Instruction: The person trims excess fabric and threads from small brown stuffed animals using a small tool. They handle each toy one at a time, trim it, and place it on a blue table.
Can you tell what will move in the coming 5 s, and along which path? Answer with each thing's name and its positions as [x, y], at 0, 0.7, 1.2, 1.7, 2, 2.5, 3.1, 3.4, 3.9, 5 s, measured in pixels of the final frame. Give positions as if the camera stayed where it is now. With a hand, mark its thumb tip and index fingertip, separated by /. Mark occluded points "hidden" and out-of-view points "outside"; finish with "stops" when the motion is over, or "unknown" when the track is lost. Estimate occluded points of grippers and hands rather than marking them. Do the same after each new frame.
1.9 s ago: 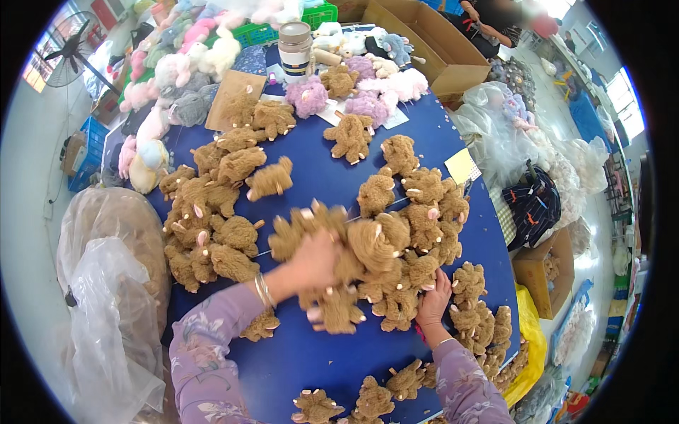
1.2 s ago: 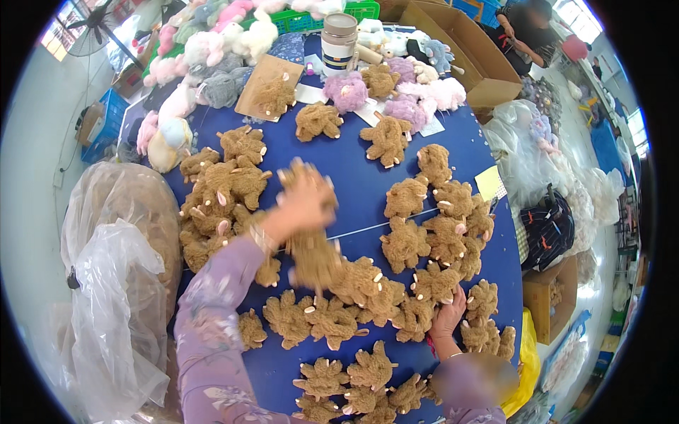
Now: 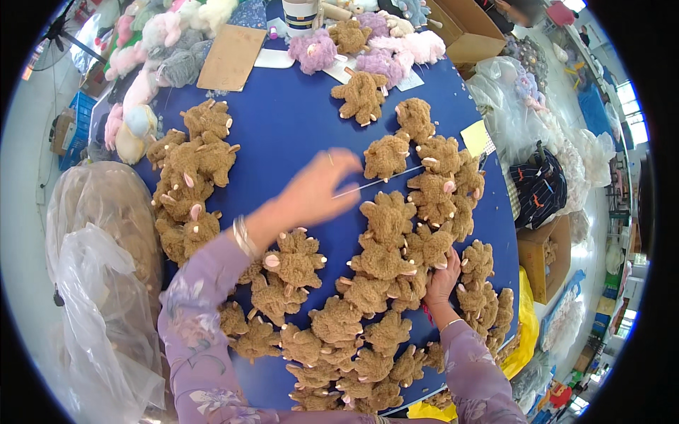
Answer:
brown plush bunny: [349, 37] [349, 37] [349, 37] [349, 37] [349, 37] [341, 37] [417, 251] [431, 225] [431, 225] hidden
brown plush bunny: [208, 120] [208, 120] [208, 120] [208, 120] [208, 120] [208, 120] [208, 120] [210, 122] [228, 152] [228, 152]
brown plush bunny: [214, 159] [214, 159] [214, 159] [214, 159] [214, 159] [214, 159] [214, 159] [233, 160] hidden hidden
left hand: [354, 199]/[355, 172] [374, 66]/[363, 49] [378, 65]/[365, 56] [378, 58]/[359, 49] [370, 61]/[355, 43] [371, 64]/[355, 55] [302, 137]/[299, 121] [217, 139]/[202, 129] [355, 185]/[347, 149] [357, 302]/[366, 266]

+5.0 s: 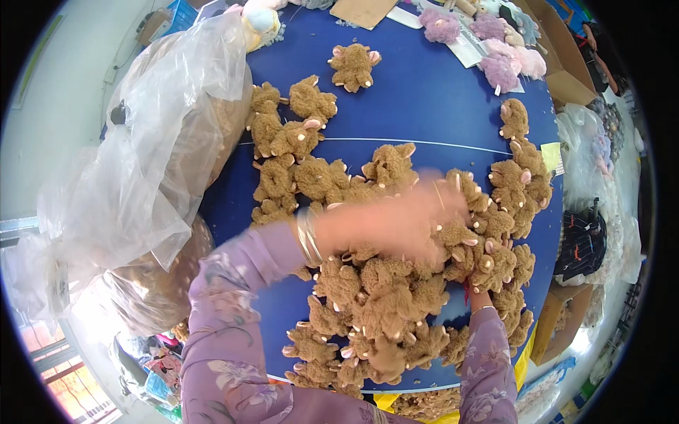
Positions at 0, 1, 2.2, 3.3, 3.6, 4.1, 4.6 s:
small thread snips with red cord: hidden hidden hidden [485, 373] [461, 395] [424, 392] [411, 395]
brown plush bunny: [353, 66] [404, 143] [393, 148] [431, 150] [443, 199] [447, 259] [447, 259]
left hand: [424, 234]/[445, 201] [408, 133]/[404, 111] [355, 199]/[332, 164] [449, 199]/[436, 154] [439, 250]/[432, 204] [442, 276]/[442, 258] [446, 356]/[468, 335]
right hand: [485, 261]/[493, 250] [480, 261]/[491, 251] [437, 336]/[472, 309] [481, 371]/[479, 365] [461, 391]/[454, 387] [421, 390]/[415, 389] [407, 393]/[400, 393]

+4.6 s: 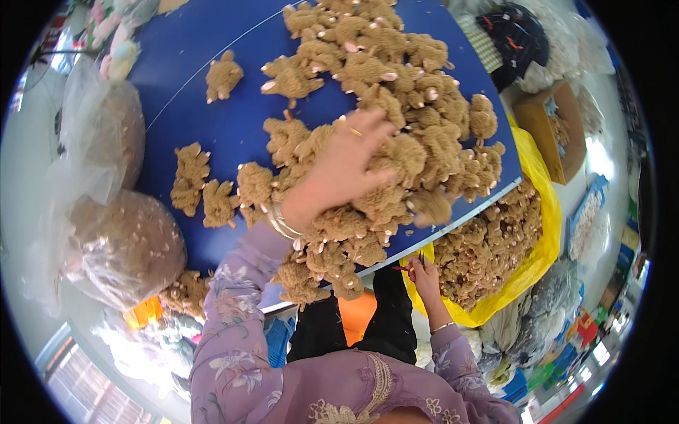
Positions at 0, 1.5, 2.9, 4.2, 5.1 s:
small thread snips with red cord: [421, 260] [376, 276] [493, 233] [402, 233] [352, 308]
brown plush bunny: hidden hidden [287, 278] [290, 280] [304, 284]
left hand: [377, 165]/[375, 125] [286, 234]/[254, 199] [252, 279]/[234, 271] [282, 283]/[270, 266] [322, 332]/[323, 327]
right hand: [414, 259]/[408, 262] [358, 279]/[375, 256] [498, 221]/[489, 216] [397, 238]/[395, 237] [348, 319]/[352, 308]

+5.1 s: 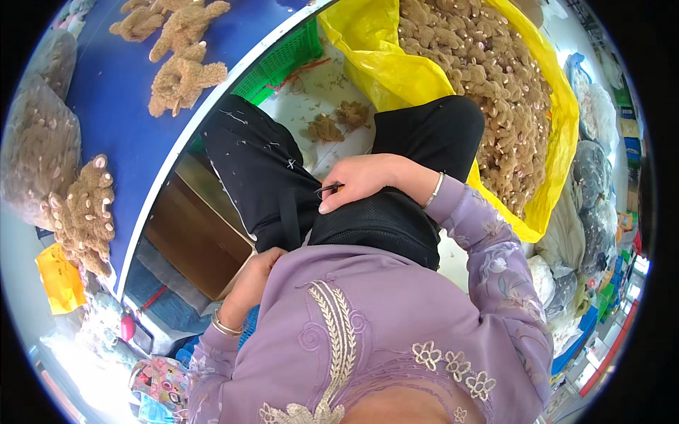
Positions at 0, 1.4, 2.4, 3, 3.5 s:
small thread snips with red cord: [329, 189] [452, 241] [444, 256] [447, 257] [395, 25]
left hand: [292, 272]/[291, 260] [371, 240]/[360, 240] [318, 270]/[324, 260] [366, 246]/[351, 239] [330, 144]/[329, 133]
right hand: [327, 212]/[333, 201] [445, 264]/[440, 237] [440, 277]/[439, 260] [445, 275]/[444, 260] [386, 31]/[387, 44]

